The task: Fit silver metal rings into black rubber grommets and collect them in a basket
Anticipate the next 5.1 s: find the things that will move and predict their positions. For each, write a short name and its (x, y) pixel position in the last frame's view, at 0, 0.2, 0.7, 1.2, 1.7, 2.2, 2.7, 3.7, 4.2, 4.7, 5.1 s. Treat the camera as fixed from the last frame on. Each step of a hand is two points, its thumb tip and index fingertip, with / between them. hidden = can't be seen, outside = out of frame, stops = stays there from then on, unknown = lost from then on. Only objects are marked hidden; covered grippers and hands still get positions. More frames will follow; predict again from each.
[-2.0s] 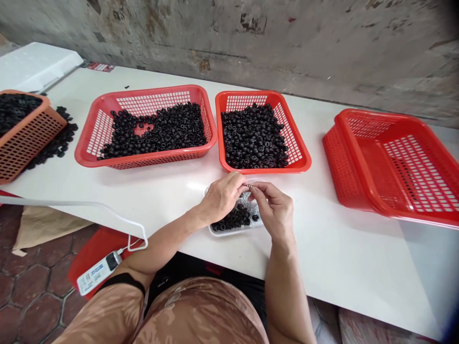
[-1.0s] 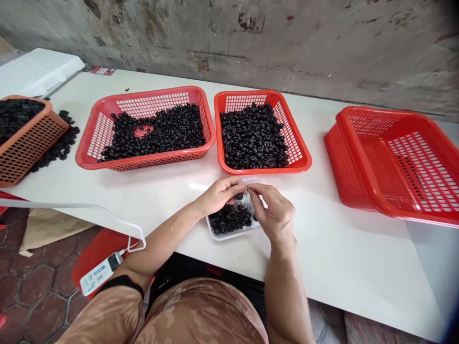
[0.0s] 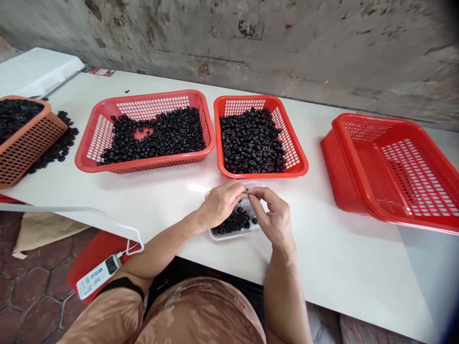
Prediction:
black rubber grommet: hidden hidden (241, 200) (245, 191) (243, 191) (239, 192) hidden hidden hidden (225, 197) (251, 152)
left hand: (246, 194)/(244, 199) (247, 195)/(244, 201) (250, 193)/(246, 199) (246, 196)/(246, 187) (241, 197)/(251, 180) (237, 193)/(251, 178) (219, 212)/(221, 207) (202, 233)/(204, 225) (199, 243)/(200, 237) (223, 198)/(231, 194) (253, 153)/(251, 162)
right hand: (252, 196)/(248, 195) (252, 196)/(248, 190) (253, 195)/(249, 192) (255, 193)/(250, 191) (254, 193)/(247, 191) (248, 195)/(244, 194) (239, 203)/(240, 203) (228, 205)/(226, 200) (224, 216)/(226, 211) (230, 198)/(223, 191) (257, 162)/(245, 147)

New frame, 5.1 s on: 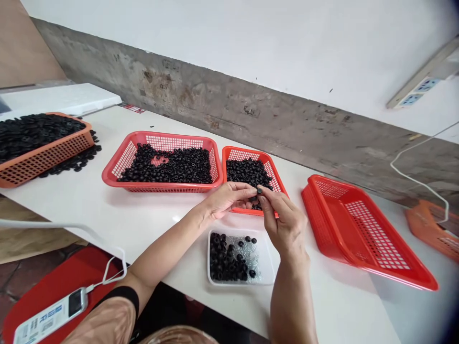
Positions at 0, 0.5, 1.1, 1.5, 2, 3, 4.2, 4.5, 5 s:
left hand: (262, 192)/(257, 198) (274, 200)/(265, 203) (270, 197)/(264, 198) (261, 196)/(264, 180) (258, 198)/(271, 184) (262, 195)/(258, 186) (269, 192)/(265, 199) (269, 195)/(266, 201) (269, 194)/(263, 198)
right hand: (262, 199)/(256, 186) (270, 196)/(262, 192) (268, 197)/(260, 188) (275, 197)/(269, 192) (267, 199)/(260, 198) (258, 195)/(256, 186) (255, 200)/(258, 187) (269, 197)/(265, 190) (266, 195)/(260, 188)

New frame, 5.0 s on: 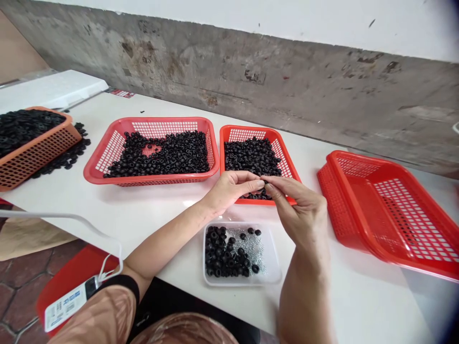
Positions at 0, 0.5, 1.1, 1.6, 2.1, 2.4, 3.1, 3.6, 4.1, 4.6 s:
left hand: (270, 185)/(264, 188) (267, 180)/(262, 187) (270, 182)/(261, 192) (267, 181)/(263, 190) (266, 182)/(263, 188) (267, 181)/(260, 187) (271, 181)/(262, 188) (273, 183)/(262, 190) (271, 183)/(260, 189) (273, 184)/(268, 196)
right hand: (268, 185)/(259, 177) (251, 187)/(253, 173) (254, 187)/(254, 175) (257, 190)/(257, 171) (267, 181)/(260, 175) (265, 182)/(257, 175) (252, 184)/(254, 176) (251, 185)/(253, 174) (253, 184)/(252, 176) (257, 186)/(257, 178)

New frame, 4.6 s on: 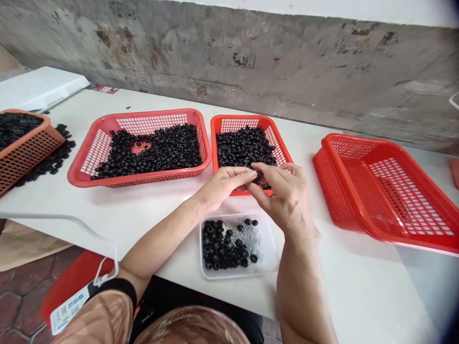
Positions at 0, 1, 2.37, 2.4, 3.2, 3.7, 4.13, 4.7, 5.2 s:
left hand: (265, 173)/(261, 186) (264, 172)/(265, 186) (259, 175)/(258, 178) (259, 175)/(259, 179) (261, 177)/(259, 175) (261, 181)/(260, 171) (263, 180)/(256, 171) (261, 173)/(254, 169) (256, 168)/(255, 173)
right hand: (249, 177)/(249, 169) (248, 179)/(249, 172) (250, 179)/(249, 167) (250, 179)/(249, 167) (265, 174)/(256, 170) (265, 175)/(255, 171) (262, 174)/(252, 172) (260, 170)/(249, 167) (259, 171)/(249, 163)

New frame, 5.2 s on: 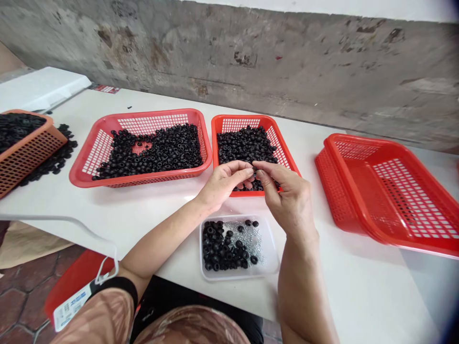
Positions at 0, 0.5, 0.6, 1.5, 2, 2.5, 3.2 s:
black rubber grommet: (255, 172) (253, 170) (253, 174) (260, 180) (263, 183) stops
left hand: (256, 170)/(255, 174) (259, 167)/(255, 176) (261, 170)/(256, 178) (266, 181)/(259, 190) (260, 177)/(264, 190) (267, 180)/(269, 183) (271, 184)/(265, 189)
right hand: (259, 173)/(250, 164) (242, 180)/(244, 159) (245, 178)/(245, 161) (250, 182)/(251, 175) (250, 184)/(251, 174) (251, 183)/(252, 173) (252, 185)/(254, 181)

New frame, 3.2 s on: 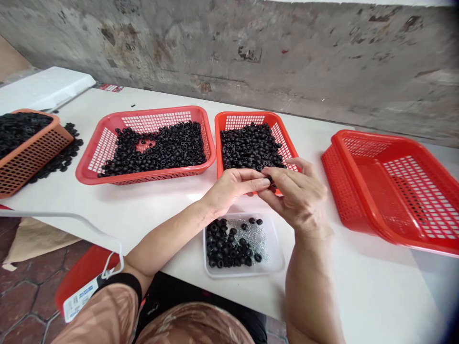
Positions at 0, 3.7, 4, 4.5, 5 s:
left hand: (277, 181)/(270, 186) (190, 295)/(186, 270) (192, 231)/(191, 221) (187, 227)/(189, 225) (159, 249)/(167, 239)
right hand: (257, 183)/(258, 179) (303, 265)/(294, 258) (301, 267)/(294, 259) (297, 265)/(292, 260) (309, 270)/(300, 263)

